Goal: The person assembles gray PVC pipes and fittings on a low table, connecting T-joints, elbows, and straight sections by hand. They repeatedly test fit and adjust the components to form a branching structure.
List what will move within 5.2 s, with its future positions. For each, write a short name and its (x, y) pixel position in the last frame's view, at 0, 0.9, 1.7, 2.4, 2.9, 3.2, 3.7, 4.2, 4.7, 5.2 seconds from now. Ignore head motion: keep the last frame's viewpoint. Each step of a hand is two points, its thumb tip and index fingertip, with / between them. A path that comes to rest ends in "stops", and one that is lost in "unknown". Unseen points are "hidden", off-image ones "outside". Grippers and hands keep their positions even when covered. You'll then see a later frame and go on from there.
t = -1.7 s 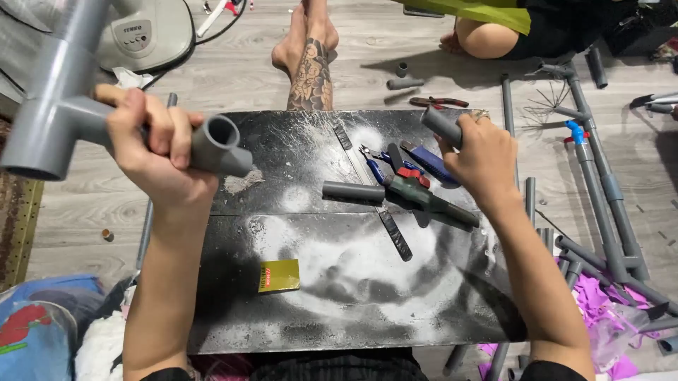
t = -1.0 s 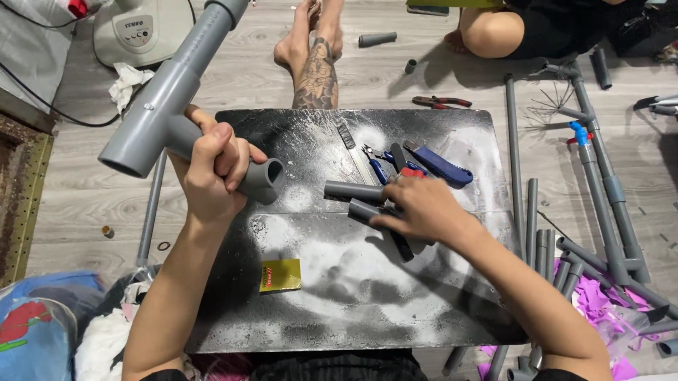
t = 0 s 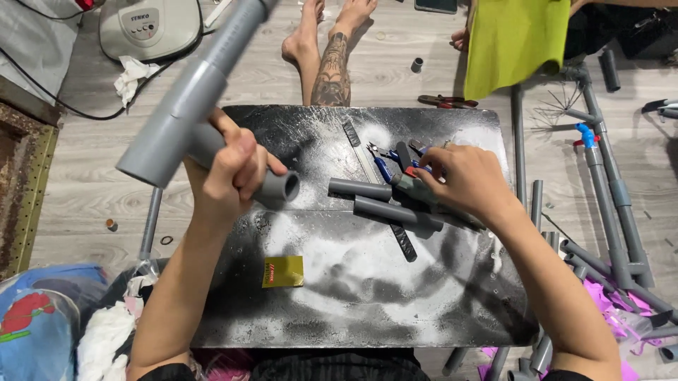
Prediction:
gray PVC pipe assembly with T-joint: (191, 106) (322, 204) (297, 180) (310, 205) (324, 189) (334, 150) (316, 202) (314, 208) (318, 209) (321, 192)
gray PVC T-fitting: (275, 188) (288, 255) (261, 244) (262, 255) (270, 270) (277, 197) (288, 114) (296, 120) (275, 283) (301, 130)
blue tap with red handle: hidden (485, 208) (454, 189) (455, 233) (459, 234) (465, 216) (443, 235) (466, 235) (460, 243) (457, 223)
gray PVC coupler: hidden hidden (402, 187) (405, 223) (420, 214) (423, 193) (399, 219) (421, 221) (419, 223) (412, 211)
left hand: (246, 134)/(234, 151) (329, 231)/(318, 218) (265, 192)/(292, 162) (279, 208)/(305, 184) (278, 164)/(322, 206) (273, 172)/(225, 111) (279, 166)/(259, 144) (275, 215)/(259, 185) (281, 191)/(267, 166) (271, 189)/(278, 163)
right hand: (420, 171)/(427, 167) (403, 218)/(399, 200) (424, 223)/(464, 132) (420, 217)/(436, 252) (428, 221)/(435, 188) (431, 211)/(432, 189) (406, 239)/(410, 184) (422, 239)/(422, 207) (434, 228)/(428, 210) (419, 230)/(415, 208)

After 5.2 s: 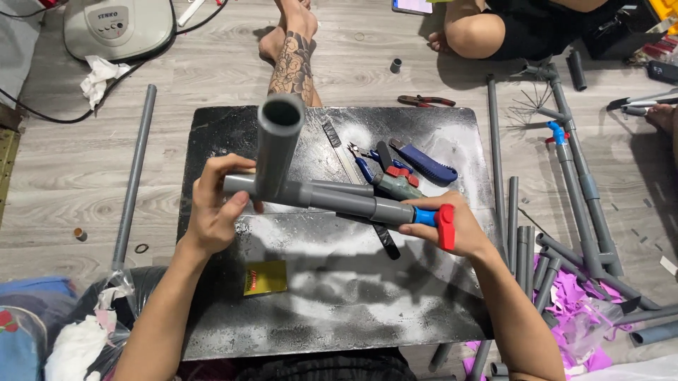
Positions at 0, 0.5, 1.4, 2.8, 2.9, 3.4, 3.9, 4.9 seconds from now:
gray PVC pipe assembly with T-joint: (302, 195) (293, 212) (296, 203) (247, 114) (249, 115) (260, 124) (286, 166) (324, 207)
gray PVC T-fitting: (279, 132) (271, 166) (254, 119) (272, 204) (290, 188) (311, 205) (369, 197) (373, 263)
blue tap with red handle: (438, 222) (432, 242) (426, 230) (434, 176) (446, 175) (437, 174) stops
gray PVC coupler: (393, 212) (389, 225) (381, 217) (305, 42) (301, 40) (314, 44) (294, 79) (362, 131)
left hand: (248, 195)/(256, 167) (226, 203)/(244, 187) (232, 169)/(241, 178) (184, 153)/(214, 161) (198, 152)/(224, 158) (210, 164)/(248, 158) (272, 224)/(312, 180) (341, 241)/(329, 237)
right hand: (401, 229)/(396, 208) (401, 233)/(398, 213) (391, 231)/(393, 210) (441, 195)/(449, 161) (451, 191)/(460, 161) (435, 183)/(445, 166) (381, 231)/(396, 181) (350, 261)/(351, 243)

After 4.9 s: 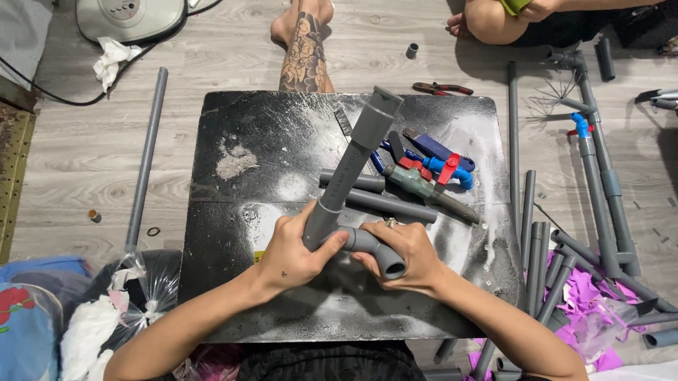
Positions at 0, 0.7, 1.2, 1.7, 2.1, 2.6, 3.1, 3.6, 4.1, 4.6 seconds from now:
gray PVC pipe assembly with T-joint: (334, 196) (330, 195) (333, 206) (309, 218) (338, 207) (295, 187) (297, 168) (343, 231) (375, 231) (307, 221)
gray PVC T-fitting: (381, 254) (385, 252) (397, 270) (385, 273) (389, 271) (415, 227) (366, 239) (365, 241) stops
gray PVC coupler: (376, 119) (356, 110) (348, 132) (299, 129) (363, 131) (277, 109) (312, 87) (354, 127) (391, 163) (424, 194)
left hand: (350, 230)/(338, 226) (337, 237)/(348, 189) (351, 237)/(354, 207) (337, 252)/(334, 227) (353, 247)/(361, 216) (307, 166)/(298, 160) (296, 175)/(301, 145) (363, 228)/(377, 221) (372, 245)/(373, 206) (330, 240)/(341, 205)
right hand: (358, 252)/(360, 234) (361, 250)/(365, 225) (370, 276)/(356, 252) (368, 246)/(360, 247) (366, 276)/(359, 246) (412, 206)/(409, 207) (358, 265)/(361, 216) (388, 217)/(401, 225) (415, 195)/(429, 218) (416, 195)/(408, 182)

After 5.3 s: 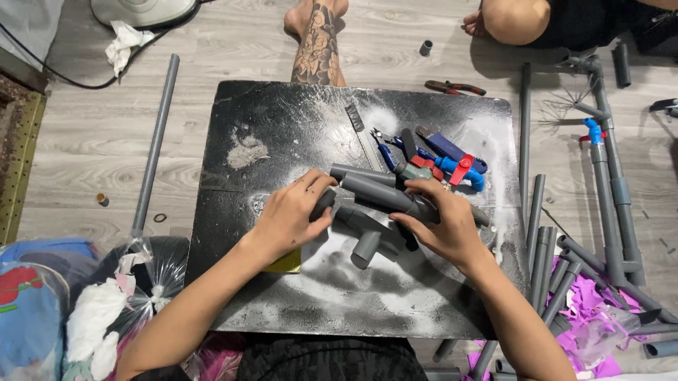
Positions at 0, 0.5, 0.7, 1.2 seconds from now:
gray PVC pipe assembly with T-joint: (321, 204) (343, 212) (332, 206) (316, 198)
gray PVC coupler: (426, 207) (403, 224) (389, 206) (408, 178)
left hand: (325, 208)/(332, 182) (360, 205)/(357, 201) (368, 195)/(355, 190) (344, 212)/(328, 218)
right hand: (397, 211)/(407, 178) (368, 238)/(372, 202) (375, 229)/(383, 224) (411, 137)/(417, 147)

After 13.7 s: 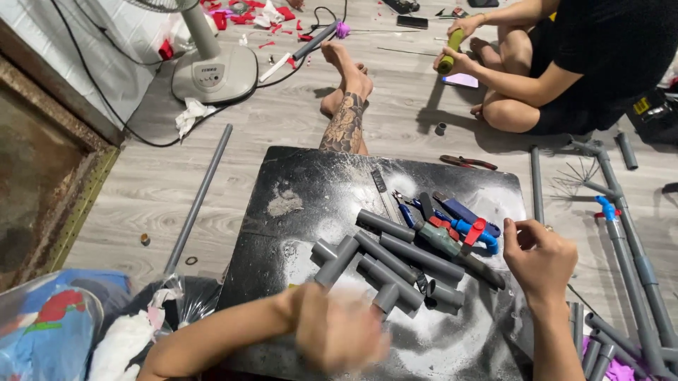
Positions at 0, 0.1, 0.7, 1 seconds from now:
gray PVC pipe assembly with T-joint: (335, 260) (336, 258) (341, 244) (340, 254)
left hand: (270, 336)/(276, 328) (371, 272)/(380, 252) (362, 247)/(358, 230) (356, 251)/(354, 233)
right hand: (511, 220)/(513, 228) (499, 223)/(503, 225) (447, 236)/(449, 237) (434, 247)/(437, 252)

